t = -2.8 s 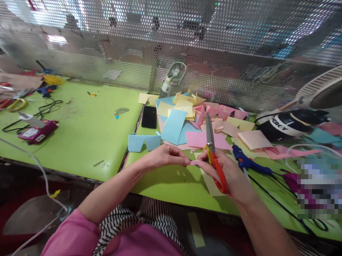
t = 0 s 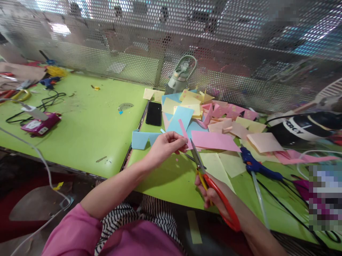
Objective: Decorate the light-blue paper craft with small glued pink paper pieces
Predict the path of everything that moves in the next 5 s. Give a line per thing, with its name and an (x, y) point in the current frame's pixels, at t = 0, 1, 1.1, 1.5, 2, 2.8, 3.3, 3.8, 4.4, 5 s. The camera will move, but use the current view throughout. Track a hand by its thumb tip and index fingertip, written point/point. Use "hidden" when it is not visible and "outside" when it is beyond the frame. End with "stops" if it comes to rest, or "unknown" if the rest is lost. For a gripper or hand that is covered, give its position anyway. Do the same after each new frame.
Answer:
narrow pink paper strip: (185, 134) (186, 135) (186, 135) (187, 136) (186, 138) (187, 139) (189, 140) (189, 143) stops
left hand: (189, 138)/(184, 143) (189, 139)/(184, 144) (190, 139)/(184, 144) (190, 140)/(184, 144) (191, 143)/(185, 146) (190, 144)/(186, 147) (192, 146)/(187, 150) (194, 148)/(188, 153) (195, 149)/(189, 154) (196, 150)/(189, 154)
right hand: (204, 186)/(195, 184) (208, 188)/(197, 188) (207, 188)/(197, 187) (198, 186)/(197, 188) (197, 182)/(200, 185) (196, 184)/(199, 187) (195, 184)/(198, 186) (195, 184)/(196, 186) (196, 187)/(196, 185) (197, 188)/(197, 186)

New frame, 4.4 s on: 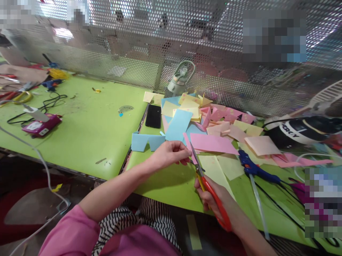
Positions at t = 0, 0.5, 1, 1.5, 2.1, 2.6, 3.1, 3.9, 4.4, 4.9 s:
narrow pink paper strip: (189, 147) (189, 147) (189, 147) (191, 147) (197, 153) (193, 165) (193, 161) (196, 161) (193, 157) (199, 155)
left hand: (193, 151)/(188, 156) (194, 152)/(187, 156) (194, 152)/(188, 156) (193, 150)/(188, 155) (204, 157)/(193, 160) (198, 150)/(191, 153) (192, 142)/(184, 149) (191, 145)/(186, 149) (188, 140)/(184, 144) (184, 143)/(188, 151)

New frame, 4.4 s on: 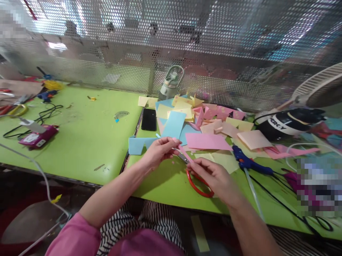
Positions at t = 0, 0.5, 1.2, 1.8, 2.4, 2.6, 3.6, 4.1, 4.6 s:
scissors with red and yellow handles: (193, 173) (193, 173) (193, 173) (193, 173) (193, 173) (193, 173) (193, 173) (191, 167) (203, 187)
narrow pink paper strip: (186, 156) (192, 153) (190, 169) (185, 183) (171, 169) (170, 168) (179, 176) (166, 156) (156, 152)
left hand: (180, 139)/(177, 144) (178, 143)/(182, 150) (181, 161)/(179, 165) (180, 179)/(176, 177) (178, 170)/(177, 173) (176, 165)/(175, 171) (179, 190)/(174, 193) (172, 164)/(169, 165) (165, 158)/(164, 160)
right hand: (189, 163)/(186, 167) (207, 162)/(202, 166) (204, 164)/(197, 170) (193, 187)/(191, 184) (183, 177)/(180, 173) (177, 177)/(180, 173) (187, 172)/(184, 164) (197, 175)/(196, 167) (198, 198)/(199, 183)

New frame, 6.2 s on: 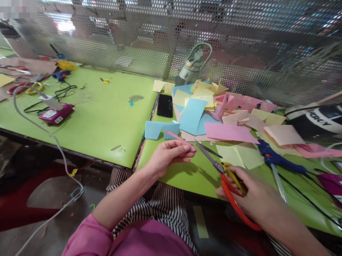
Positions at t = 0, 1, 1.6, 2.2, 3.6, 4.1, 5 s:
narrow pink paper strip: (180, 139) (180, 140) (178, 138) (178, 138) (180, 138) (202, 162) (209, 164)
left hand: (192, 145)/(190, 147) (193, 147)/(190, 149) (189, 145)/(188, 147) (189, 145)/(189, 146) (187, 142)/(189, 146) (210, 170)/(209, 175) (207, 165)/(200, 167)

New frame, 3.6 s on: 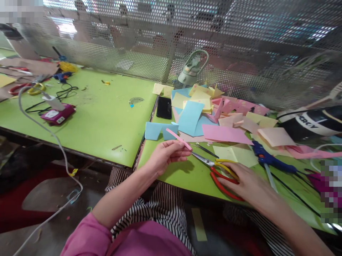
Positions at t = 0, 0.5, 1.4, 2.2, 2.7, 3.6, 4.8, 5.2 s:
scissors with red and yellow handles: (214, 167) (223, 169) stops
narrow pink paper strip: (179, 139) (200, 161) (206, 163) (211, 159) (193, 174) (196, 165) (199, 173) (206, 172)
left hand: (185, 142)/(187, 146) (208, 168)/(206, 173) (205, 163)/(198, 166) (181, 152)/(174, 157) (200, 160)/(192, 162) (199, 165)/(198, 170) (203, 178)/(198, 184) (203, 176)/(200, 178)
right hand: (218, 173)/(218, 165) (200, 157)/(198, 161) (206, 158)/(203, 164) (210, 156)/(207, 161) (197, 169)/(198, 169) (198, 167)/(201, 173) (202, 169)/(202, 174) (216, 168)/(213, 172)

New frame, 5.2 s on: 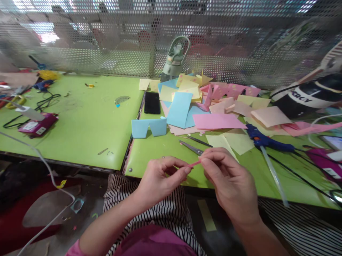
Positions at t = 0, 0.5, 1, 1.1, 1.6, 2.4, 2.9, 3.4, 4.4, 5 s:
narrow pink paper strip: (195, 164) (194, 164) (193, 162) (192, 163) (192, 165) (189, 174) (189, 175) (189, 169) (189, 164) (184, 163)
left hand: (192, 168)/(190, 171) (196, 168)/(193, 165) (189, 163)/(187, 166) (189, 164)/(188, 167) (186, 167)/(186, 168) (184, 173)/(189, 173) (159, 153)/(161, 160) (177, 163)/(178, 150) (182, 162)/(182, 167) (172, 152)/(172, 156)
right hand: (204, 158)/(202, 162) (202, 157)/(199, 160) (200, 159)/(194, 158) (198, 161)/(196, 162) (200, 163)/(199, 166) (192, 175)/(192, 178) (199, 172)/(197, 175) (199, 165)/(197, 166) unknown

